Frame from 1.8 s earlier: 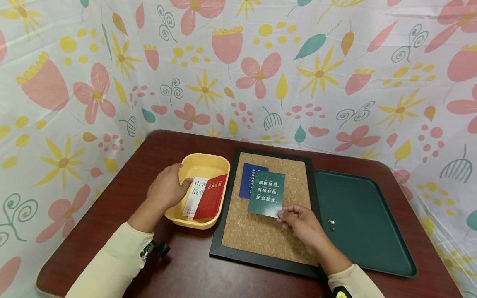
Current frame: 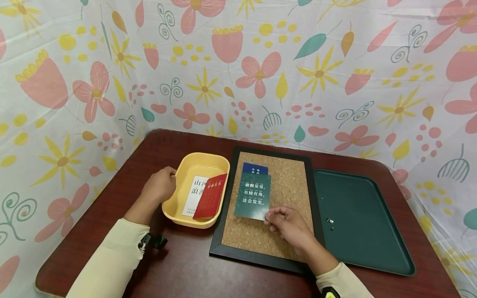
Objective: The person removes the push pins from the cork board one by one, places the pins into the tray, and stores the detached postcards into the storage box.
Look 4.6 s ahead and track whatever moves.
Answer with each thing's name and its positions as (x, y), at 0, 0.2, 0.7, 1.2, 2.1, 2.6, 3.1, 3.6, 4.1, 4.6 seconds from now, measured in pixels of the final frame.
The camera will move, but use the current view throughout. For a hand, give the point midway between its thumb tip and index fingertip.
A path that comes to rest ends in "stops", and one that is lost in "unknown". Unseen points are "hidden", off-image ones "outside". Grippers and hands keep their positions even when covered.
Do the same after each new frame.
green postcard: (253, 196) (251, 196) (245, 196) (241, 196) (235, 196) (233, 197) (232, 196) (228, 196) (224, 195) (218, 194)
right hand: (275, 214) (273, 215) (268, 215) (264, 215) (261, 214) (259, 214) (258, 214) (255, 214) (249, 213) (243, 212)

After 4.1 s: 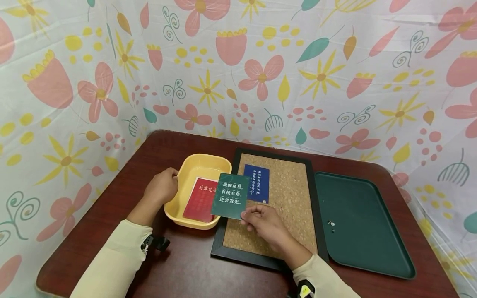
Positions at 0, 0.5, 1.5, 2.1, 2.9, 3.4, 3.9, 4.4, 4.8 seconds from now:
green postcard: (230, 196) (223, 195) (214, 195) stops
left hand: (184, 174) (184, 174) (184, 174) (185, 174) (185, 174) (204, 174) (231, 182) (252, 197) (260, 205)
right hand: (250, 214) (245, 213) (237, 212) (230, 213) (231, 212) (253, 207) (265, 204) (270, 202) (273, 201)

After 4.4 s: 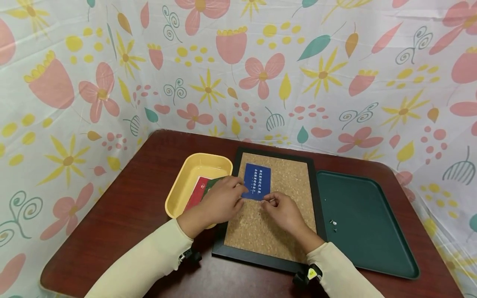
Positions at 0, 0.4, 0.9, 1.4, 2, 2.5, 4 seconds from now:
left hand: (253, 196) (261, 204) (261, 208) (259, 211) stops

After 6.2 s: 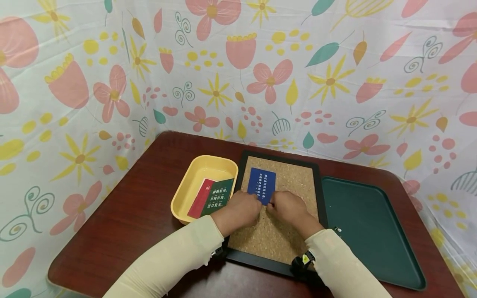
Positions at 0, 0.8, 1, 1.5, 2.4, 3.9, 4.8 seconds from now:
small push pin: (270, 204) (270, 203) (271, 202) (278, 197) (296, 201) (318, 205) (332, 209)
right hand: (276, 207) (280, 204) (282, 203) (288, 201) (306, 204) (328, 207) (340, 210)

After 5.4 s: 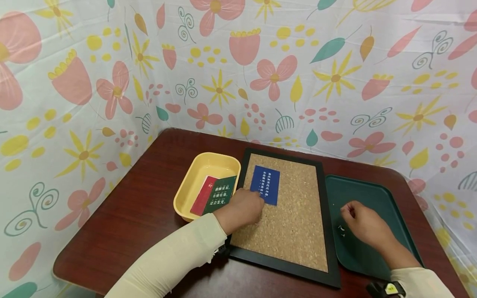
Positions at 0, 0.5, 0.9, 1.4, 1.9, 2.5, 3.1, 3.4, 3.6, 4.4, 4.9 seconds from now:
small push pin: (341, 210) (336, 220) stops
right hand: (350, 210) (351, 211) (350, 211) (336, 207) (321, 201) (302, 201) (289, 203) (286, 204) (286, 205) (285, 199) (287, 198)

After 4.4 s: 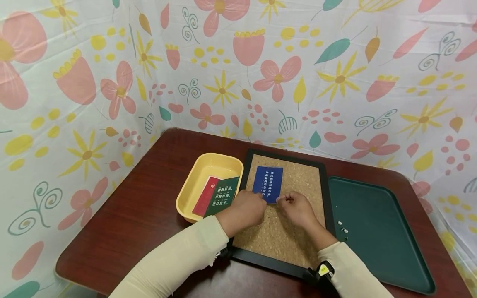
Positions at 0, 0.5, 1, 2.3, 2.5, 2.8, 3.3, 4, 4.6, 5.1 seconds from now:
blue postcard: (268, 185) (269, 184) (273, 185) (273, 189) (271, 190) (266, 190) (260, 192) (253, 193) (244, 193) (237, 193)
left hand: (267, 217) (268, 213) (272, 202) (199, 170) (199, 172) (199, 172) (199, 171) (198, 174) stops
right hand: (287, 201) (289, 199) (292, 198) (297, 206) (295, 207) (290, 207) (284, 209) (277, 210) (268, 209) (260, 209)

